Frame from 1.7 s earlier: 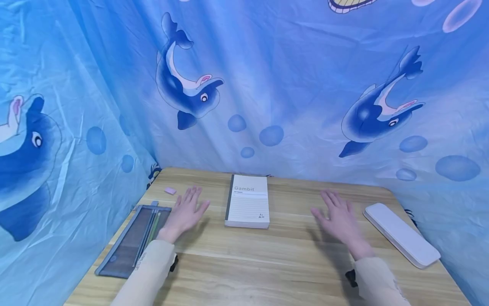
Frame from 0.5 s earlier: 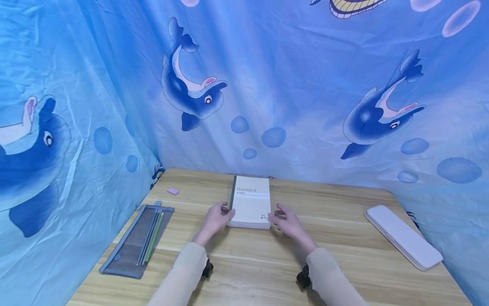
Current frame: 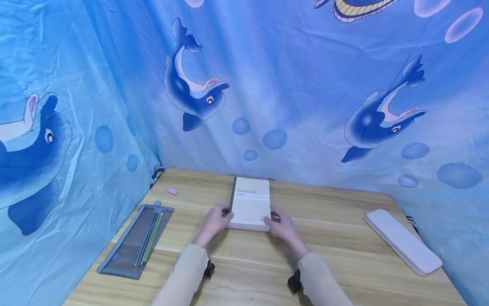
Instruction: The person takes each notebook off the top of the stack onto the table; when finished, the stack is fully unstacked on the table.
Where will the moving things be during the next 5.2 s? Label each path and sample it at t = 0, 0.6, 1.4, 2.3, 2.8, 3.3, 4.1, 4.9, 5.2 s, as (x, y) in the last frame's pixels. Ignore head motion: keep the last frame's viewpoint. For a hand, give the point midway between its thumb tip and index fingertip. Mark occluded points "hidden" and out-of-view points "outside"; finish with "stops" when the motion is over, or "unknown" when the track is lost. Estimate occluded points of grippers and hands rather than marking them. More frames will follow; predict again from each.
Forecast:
white notebook with dark spine: (250, 201) (250, 201) (251, 202) (248, 200) (231, 198) (207, 191) (208, 201) stops
left hand: (226, 212) (227, 214) (227, 217) (220, 216) (203, 212) (178, 205) (178, 211) (179, 210) (185, 204)

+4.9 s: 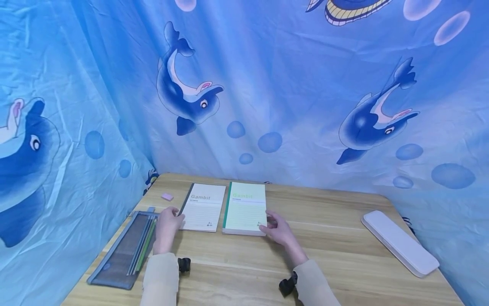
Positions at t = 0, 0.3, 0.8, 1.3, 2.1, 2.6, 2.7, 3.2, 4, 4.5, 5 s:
light green notebook: (245, 206) (245, 206) (245, 206) (245, 206) (246, 205) (247, 207) (248, 207) (256, 205) (285, 203) (288, 208) (289, 213)
left hand: (173, 216) (179, 209) (206, 209) (219, 216) (221, 219) stops
right hand: (259, 222) (259, 221) (259, 222) (259, 221) (260, 223) (260, 226) (260, 226) (269, 222) (300, 223) (303, 227) (304, 232)

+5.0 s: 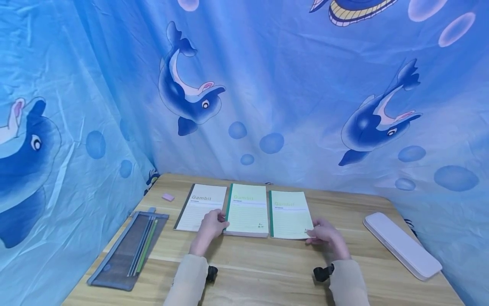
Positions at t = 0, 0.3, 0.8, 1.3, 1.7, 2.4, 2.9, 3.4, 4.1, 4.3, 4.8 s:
light green notebook: (248, 208) (248, 208) (248, 208) (248, 208) (248, 208) (248, 208) (248, 208) (249, 210) (251, 211) (255, 210) (263, 209)
right hand: (306, 234) (307, 235) (307, 229) (300, 222) (277, 220) (262, 225) (262, 226) (261, 229) (266, 228) (271, 226) (279, 224)

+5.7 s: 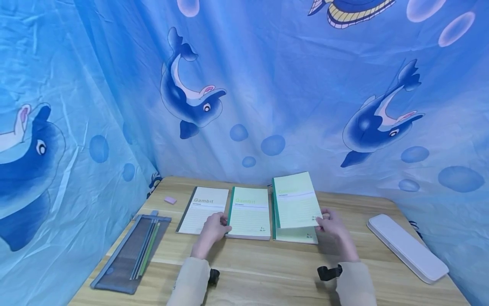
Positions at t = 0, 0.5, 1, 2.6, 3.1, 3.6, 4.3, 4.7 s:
light green notebook: (295, 200) (318, 202) (336, 212) (338, 221) stops
right hand: (315, 219) (339, 222) (363, 230) (367, 244) (367, 237) (344, 220) (278, 205) (261, 217)

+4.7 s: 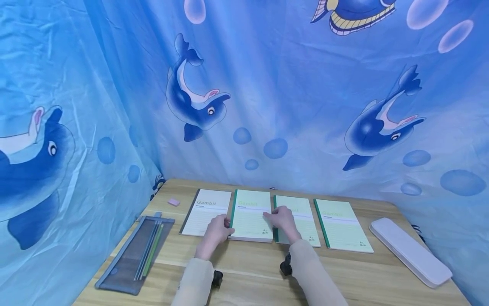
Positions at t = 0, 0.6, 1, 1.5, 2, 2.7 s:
light green notebook: (252, 213) (252, 213) (253, 213) (258, 214) (265, 214) (289, 217)
right hand: (264, 219) (263, 221) (264, 221) (271, 217) (279, 217) (304, 218)

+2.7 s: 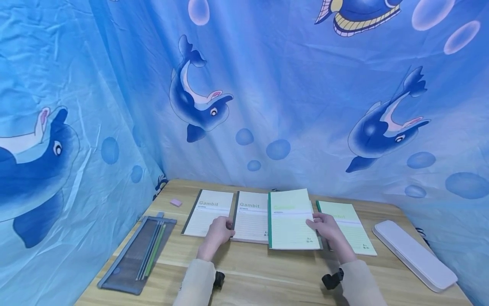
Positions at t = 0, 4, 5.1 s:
light green notebook: (291, 218) (367, 288) (367, 288)
right hand: (307, 219) (385, 284) (298, 215)

